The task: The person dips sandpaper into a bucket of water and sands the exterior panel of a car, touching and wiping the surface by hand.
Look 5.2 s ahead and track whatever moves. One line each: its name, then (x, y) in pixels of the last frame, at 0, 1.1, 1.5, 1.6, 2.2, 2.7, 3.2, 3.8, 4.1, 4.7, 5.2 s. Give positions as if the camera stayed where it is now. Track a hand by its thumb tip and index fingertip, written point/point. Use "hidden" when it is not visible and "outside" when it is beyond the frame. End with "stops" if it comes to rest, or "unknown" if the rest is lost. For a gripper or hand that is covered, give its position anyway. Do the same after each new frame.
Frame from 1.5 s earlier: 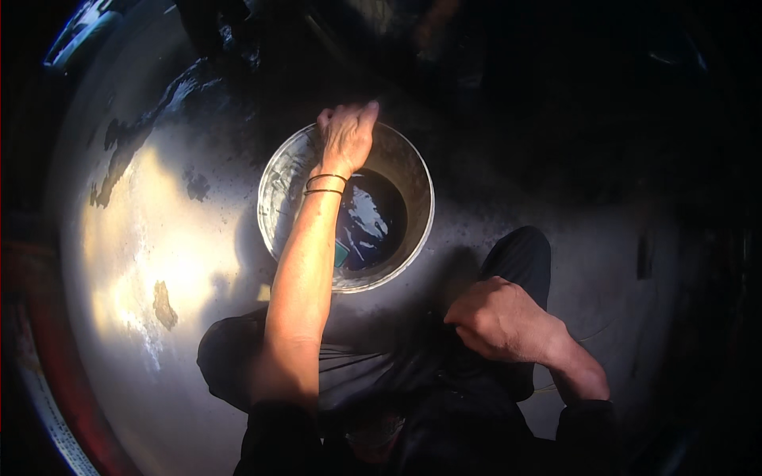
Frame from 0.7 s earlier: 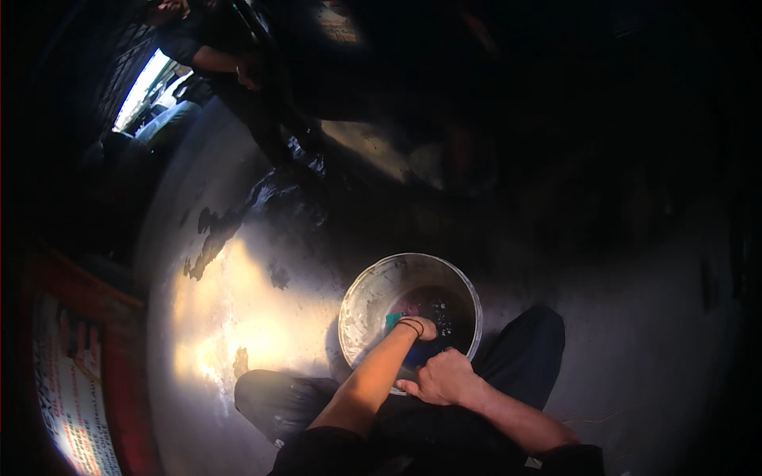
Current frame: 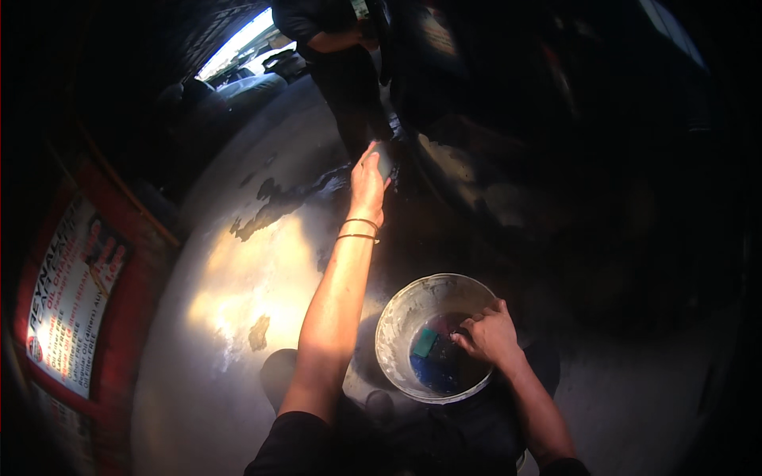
white plastic bucket: (438, 338) (452, 341) (443, 339) (446, 340) (465, 348) (461, 348) (456, 344) (449, 340) stops
folded gray sandpaper: (383, 159) hidden hidden hidden hidden hidden hidden (573, 190) (480, 168) (576, 202) (589, 207)
left hand: (372, 154)/(377, 142) (407, 59)/(404, 51) (416, 70)/(413, 55) (426, 69)/(421, 59) (457, 114)/(446, 102) (467, 131)/(447, 109) (518, 188)/(507, 143) (563, 237)/(588, 210) (484, 203)/(500, 174) (572, 242)/(596, 211) (581, 250)/(607, 221)
right hand: (455, 337)/(469, 329) (476, 336)/(483, 335) (469, 332)/(474, 334) (471, 333)/(476, 335) (490, 344)/(494, 344) (485, 340)/(490, 341) (482, 340)/(485, 343) (474, 333)/(481, 337) (475, 336)/(482, 338) (474, 333)/(479, 338) (474, 336)/(476, 341)

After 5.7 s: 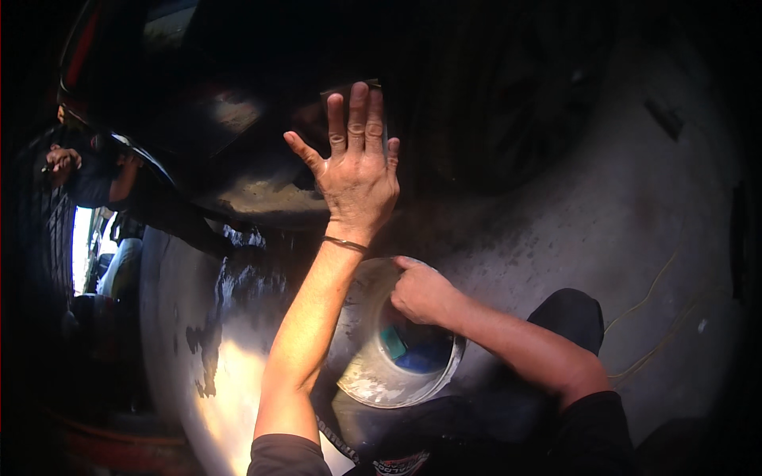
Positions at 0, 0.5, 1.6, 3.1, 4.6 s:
folded gray sandpaper: (352, 106) (354, 102) (340, 97) (363, 121) (326, 141)
left hand: (392, 138)/(375, 92) (387, 141)/(375, 91) (356, 136)/(365, 91) (378, 160)/(386, 117) (356, 175)/(343, 135)

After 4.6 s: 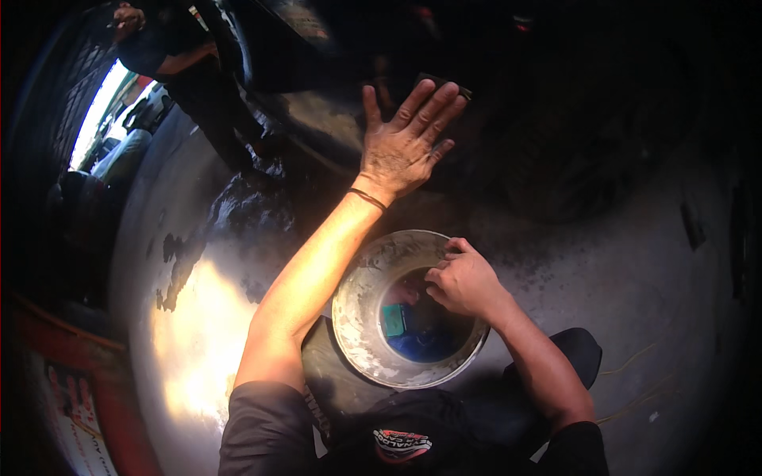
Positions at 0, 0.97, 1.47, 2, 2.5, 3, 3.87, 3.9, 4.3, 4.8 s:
white plastic bucket: (411, 309) (405, 308) (405, 308) (406, 307) (394, 312) (420, 306) (429, 303) (428, 303) (427, 303) (420, 305)
folded gray sandpaper: (441, 98) (317, 88) (292, 114) (366, 177) (445, 250) (405, 184) (326, 72) (322, 66) (311, 52) (282, 63)
left hand: (452, 143)/(462, 100) (370, 106)/(325, 67) (346, 118)/(304, 103) (287, 86)/(261, 86) (420, 234)/(426, 252) (391, 240)/(388, 228) (403, 243)/(402, 235) (403, 244)/(402, 236) (404, 245)/(400, 239) (397, 244)/(396, 243)
right hand: (436, 285)/(441, 282) outside (414, 341)/(416, 335) (426, 309)/(441, 302) (433, 268)/(444, 233) (437, 285)/(427, 275) (344, 110)/(305, 86) (344, 110)/(306, 82) (339, 95)/(303, 69) (315, 99)/(280, 79)

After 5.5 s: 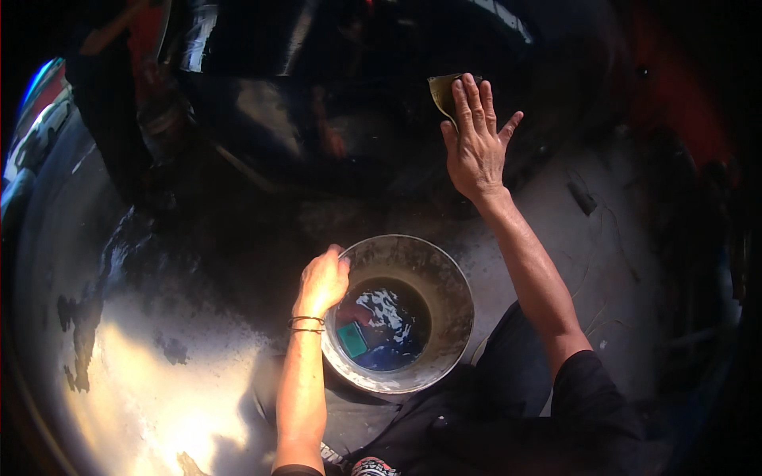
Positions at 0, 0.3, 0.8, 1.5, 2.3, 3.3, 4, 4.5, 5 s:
folded gray sandpaper: (452, 96) (356, 99) hidden hidden hidden (466, 103) (439, 99) (463, 100) (474, 102)
right hand: (424, 125)/(433, 85) (335, 141)/(334, 98) (387, 334)/(388, 331) (438, 171)/(402, 160) (315, 155)/(273, 133) (458, 143)/(443, 108) (430, 134)/(430, 96) (439, 119)/(471, 90) (453, 125)/(477, 90)

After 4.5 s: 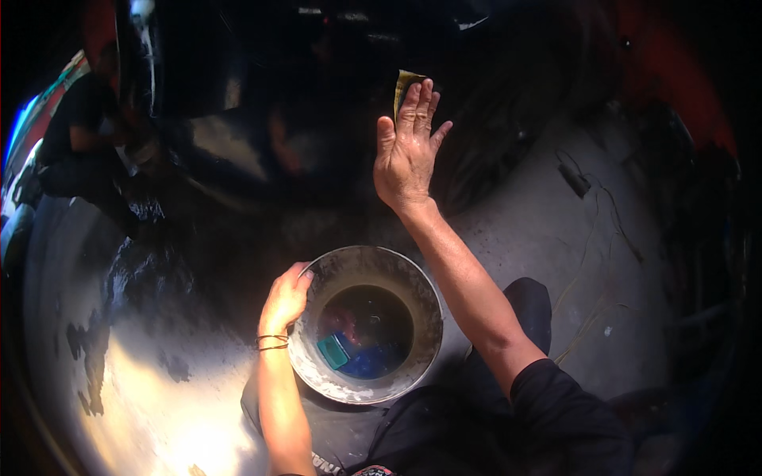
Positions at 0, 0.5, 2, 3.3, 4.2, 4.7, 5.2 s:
white plastic bucket: (364, 325) (364, 324) (361, 325) (351, 320) (322, 326) (296, 316) (294, 315)
folded gray sandpaper: (412, 95) (426, 95) hidden hidden (477, 202) (370, 132) (400, 132)
left hand: (310, 273)/(311, 266) (309, 270)/(311, 263) (313, 268)/(301, 270) (309, 322)/(292, 286) (255, 305)/(267, 275) (265, 259)/(262, 237) (261, 263)/(260, 254)
right hand: (386, 119)/(420, 83) (406, 123)/(427, 82) (356, 327)/(353, 328) (358, 346)/(358, 342) (496, 194)/(498, 174) (319, 140)/(375, 116) (366, 130)/(411, 120)

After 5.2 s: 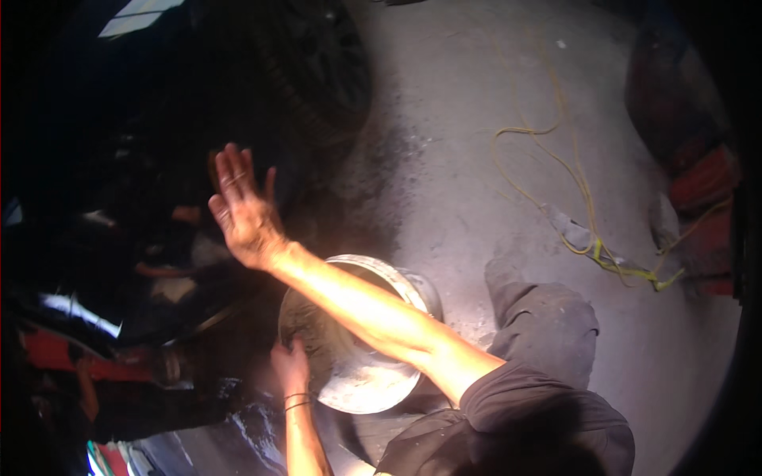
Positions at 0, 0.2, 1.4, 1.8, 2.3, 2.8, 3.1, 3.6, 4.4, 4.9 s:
folded gray sandpaper: (226, 169) (250, 181) (243, 111) (230, 106) (212, 99) (216, 93) (285, 71) (234, 75) (202, 78) (204, 68)
left hand: (298, 336)/(293, 331) (299, 338)/(288, 333) (296, 340)/(285, 336) (300, 343)/(288, 340) (301, 339)/(294, 336) (302, 336)/(294, 332) (412, 434)/(419, 418) (415, 435)/(422, 409) (385, 403)/(378, 378) (314, 349)/(287, 337)
right hand: (211, 201)/(222, 153) (224, 201)/(244, 161) (226, 116)/(253, 99) (206, 101)/(232, 77) (198, 131)/(219, 87) (201, 115)/(225, 69) (277, 83)/(292, 64) (230, 99)/(241, 63) (189, 103)/(209, 58) (186, 96)/(211, 51)

